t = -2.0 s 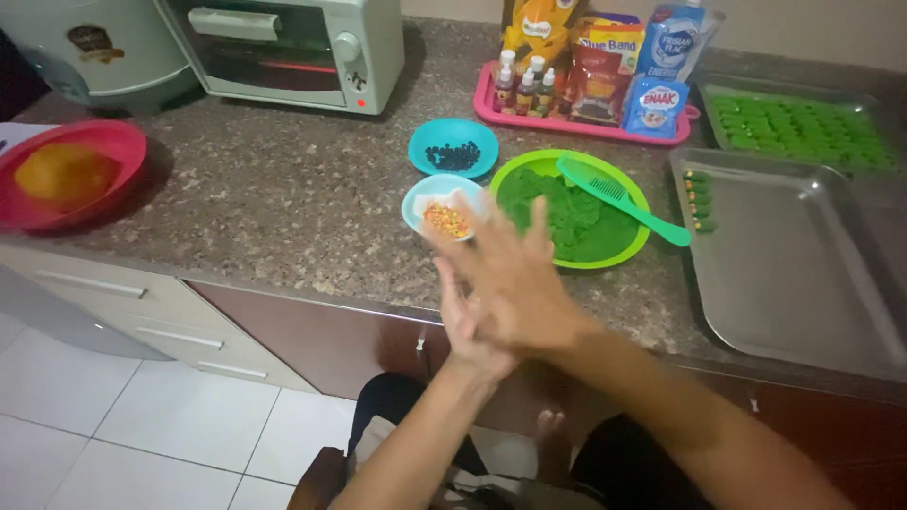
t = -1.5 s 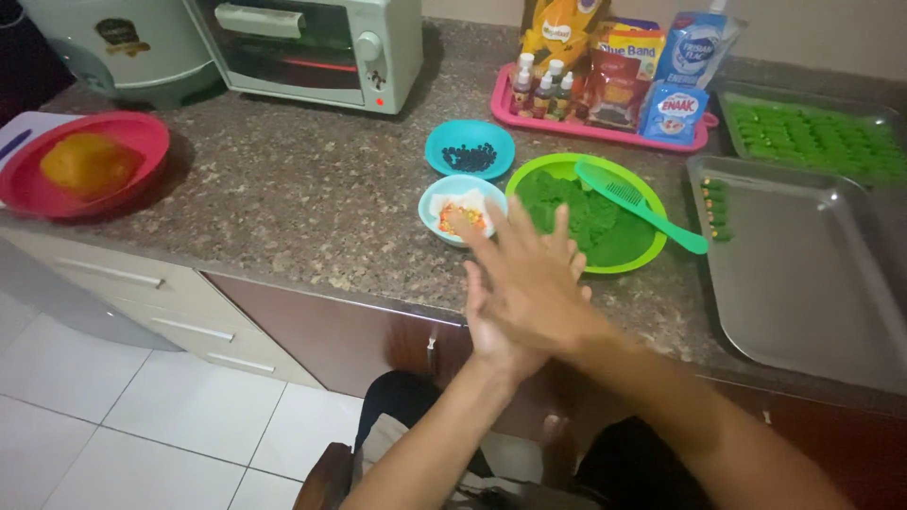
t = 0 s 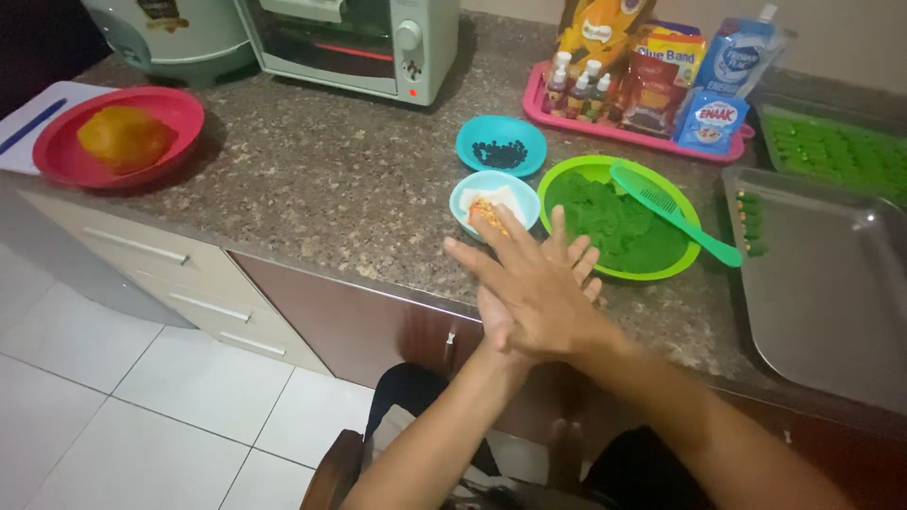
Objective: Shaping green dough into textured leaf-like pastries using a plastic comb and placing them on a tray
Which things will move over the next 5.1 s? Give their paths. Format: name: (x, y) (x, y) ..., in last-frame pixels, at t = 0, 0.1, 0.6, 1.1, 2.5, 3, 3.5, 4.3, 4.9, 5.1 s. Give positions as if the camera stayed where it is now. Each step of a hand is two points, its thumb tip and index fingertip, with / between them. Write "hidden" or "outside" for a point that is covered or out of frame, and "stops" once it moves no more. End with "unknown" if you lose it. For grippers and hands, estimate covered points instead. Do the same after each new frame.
green plastic comb: (672, 213) (672, 213) (672, 213) (672, 213) (672, 213) (637, 213) (651, 211) (632, 188) (706, 246) (714, 250)
small green dough piece: hidden hidden hidden (549, 262) hidden hidden (631, 182) hidden hidden hidden
left hand: (477, 355)/(454, 242) (435, 296)/(475, 224) (511, 291)/(509, 225) (495, 203)/(572, 179) (608, 156)/(598, 119) (618, 165)/(636, 154) (610, 174)/(630, 173) (630, 188)/(636, 179) (615, 189)/(630, 196) (615, 178)/(636, 189)
right hand: (485, 321)/(469, 221) (488, 326)/(467, 222) (523, 275)/(526, 190) (549, 267)/(547, 230) (654, 173)/(671, 172) (646, 177)/(664, 172) (671, 177)/(666, 153) (638, 180)/(638, 160) (614, 174)/(624, 122) (626, 163)/(643, 107)

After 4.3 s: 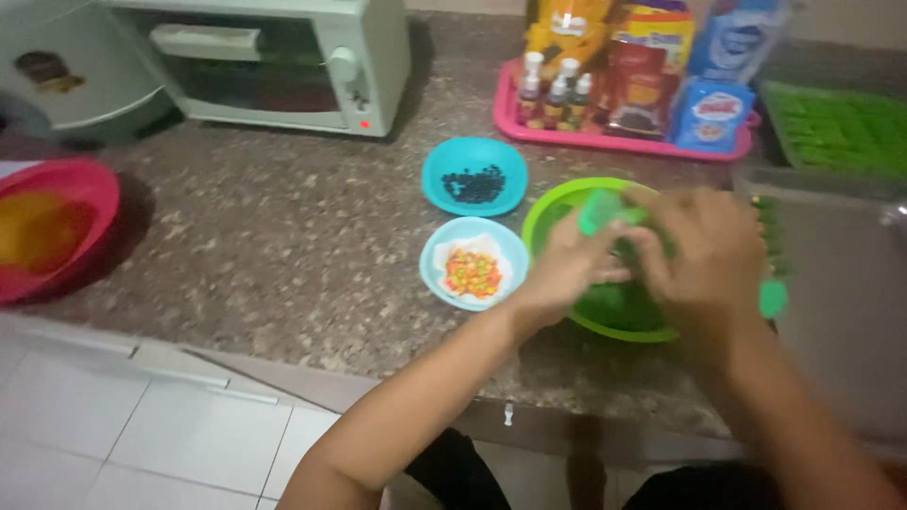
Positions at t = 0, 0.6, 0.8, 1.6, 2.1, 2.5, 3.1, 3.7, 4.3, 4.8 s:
green plastic comb: (624, 224) (735, 292) (755, 303) (651, 260) (638, 231) (632, 229) (612, 229) (672, 262) stops
small green dough piece: hidden hidden hidden hidden (613, 209) (606, 203) (609, 204) (582, 222) (554, 240) (538, 235)
left hand: (621, 224)/(626, 206) (603, 220)/(621, 224) (602, 209)/(628, 217) (626, 235)/(623, 203) (595, 200)/(610, 192) (584, 196)/(598, 188) (580, 197)/(599, 198) (588, 207)/(573, 164) (512, 181)/(592, 159) (507, 165)/(592, 147)
right hand: (630, 223)/(627, 196) (600, 210)/(605, 144) (613, 199)/(626, 126) (651, 162)/(652, 134) (649, 193)/(660, 157) (670, 211)/(659, 204) (623, 223)/(617, 204) (653, 213)/(653, 207) (563, 242)/(558, 224) (555, 256)/(547, 231)

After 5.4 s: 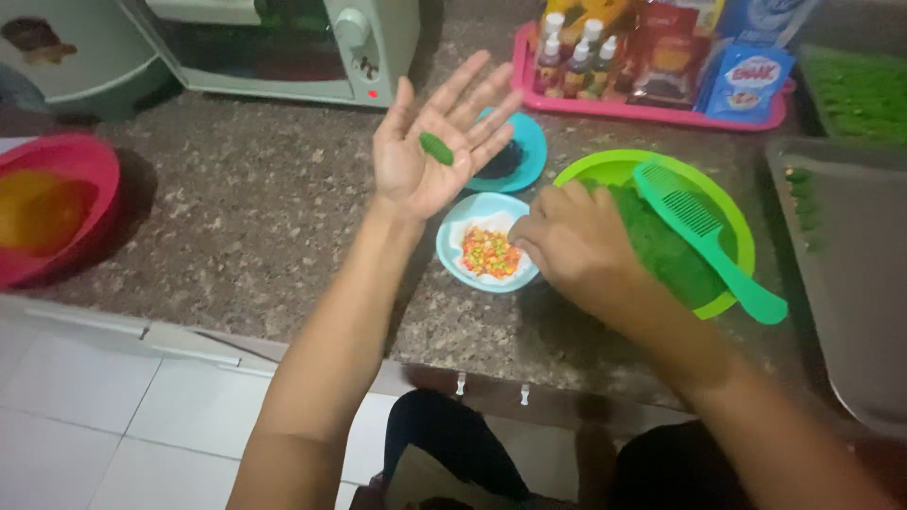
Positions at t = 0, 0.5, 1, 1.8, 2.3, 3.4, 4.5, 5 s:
small green dough piece: (437, 147) (452, 163) (484, 189) (486, 192) (463, 172) (480, 183) (479, 188) (475, 189)
left hand: (406, 76)/(484, 57) (435, 94)/(511, 81) (488, 118)/(560, 112) (470, 118)/(559, 119) (439, 101)/(517, 94) (453, 114)/(535, 99) (435, 116)/(538, 96) (399, 120)/(507, 81)
right hand: (517, 247)/(518, 243) (490, 253)/(498, 257) (506, 183)/(526, 183) (497, 197)/(496, 191) (518, 239)/(521, 240) (485, 195)/(505, 189) (474, 195)/(481, 174) (473, 208)/(490, 182)

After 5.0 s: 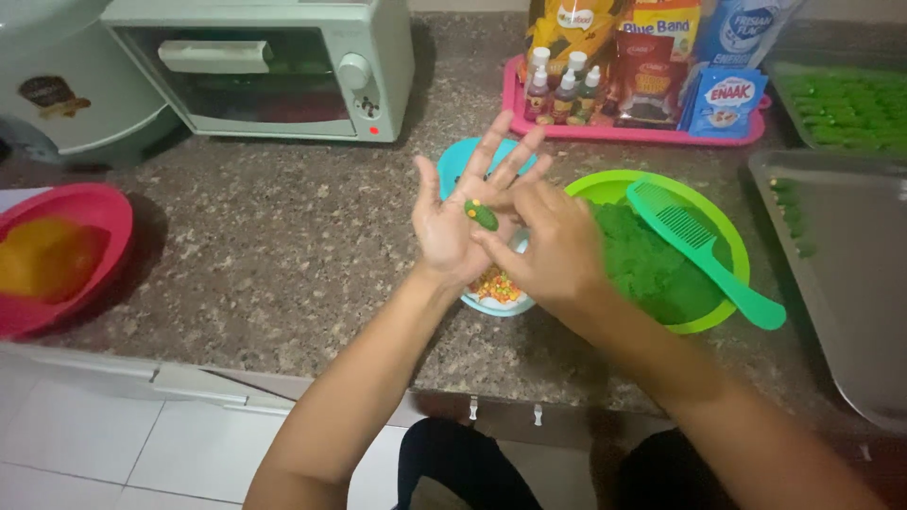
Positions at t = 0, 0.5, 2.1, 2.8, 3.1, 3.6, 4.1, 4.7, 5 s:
small green dough piece: (482, 215) (609, 173) (811, 251) (820, 267) stops
small green dough piece: hidden hidden hidden hidden hidden hidden (622, 226) (638, 224) (654, 213)
left hand: (408, 156)/(507, 115) (423, 155)/(511, 117) outside (590, 125)/(630, 111) (581, 146)/(620, 131) (580, 154)/(627, 145) (595, 161)/(624, 139) (627, 186)/(668, 169) (648, 196)/(641, 143)
right hand: (481, 234)/(496, 209) (611, 185)/(616, 165) (813, 253)/(808, 232) (623, 270)/(620, 271) (624, 263)/(625, 254) (599, 271)/(614, 251) (617, 236)/(615, 217) (632, 231)/(642, 213) (659, 224)/(657, 193)

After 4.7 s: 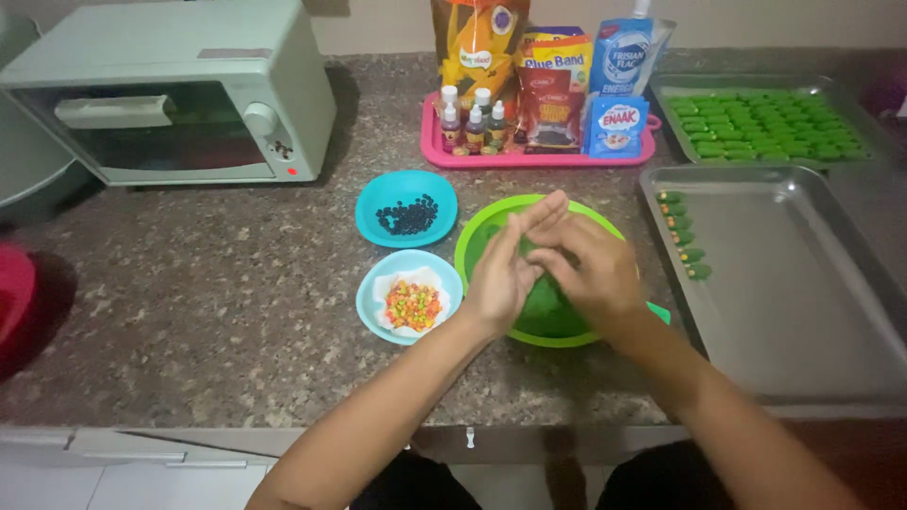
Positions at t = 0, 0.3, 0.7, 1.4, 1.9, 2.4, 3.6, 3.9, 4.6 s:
small green dough piece: (529, 248) (537, 238) (543, 242) (559, 243) (563, 248) (513, 211) (552, 241) (569, 257) (566, 256)
left hand: (513, 215)/(553, 195) (529, 223)/(524, 174) (517, 213)/(547, 186) (552, 232)/(562, 218) (558, 237)/(565, 216) (502, 197)/(519, 181) (545, 233)/(560, 232) (568, 261)/(570, 229) (568, 258)/(581, 241)
right hand: (523, 255)/(531, 238) (540, 248)/(535, 220) (540, 251)/(541, 230) (560, 249)/(549, 222) (568, 247)/(569, 237) (548, 255)/(542, 216) (559, 244)/(542, 223) (567, 277)/(566, 253) (565, 260)/(555, 237)

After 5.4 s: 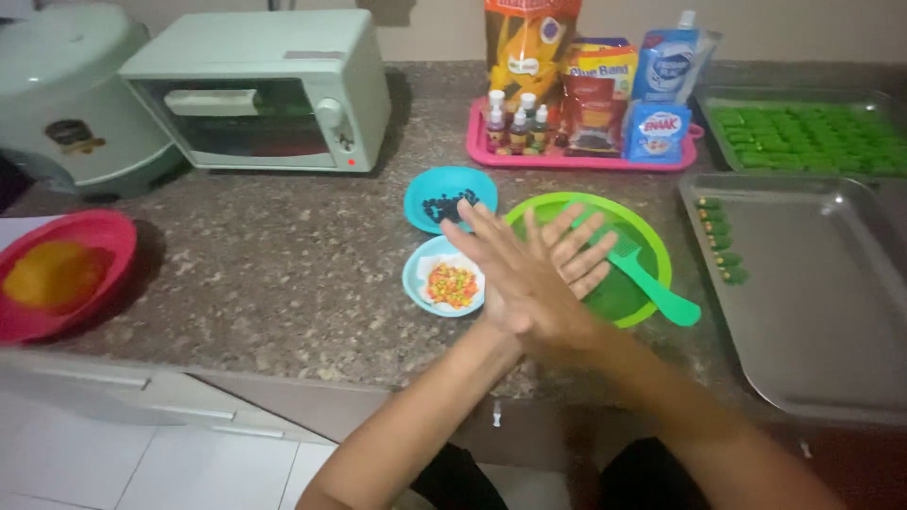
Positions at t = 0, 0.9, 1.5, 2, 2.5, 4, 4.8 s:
small green dough piece: hidden hidden hidden hidden (547, 357) (539, 309) hidden
left hand: (507, 225)/(581, 204) (462, 253)/(520, 218) (496, 254)/(556, 232) (511, 276)/(547, 234) (484, 280)/(563, 267) (438, 263)/(496, 223) (526, 275)/(518, 241)
right hand: (513, 343)/(453, 222) (461, 368)/(420, 251) (478, 355)/(451, 248) (496, 349)/(479, 240) (535, 308)/(504, 211) (522, 316)/(520, 293) (580, 215)/(600, 197)

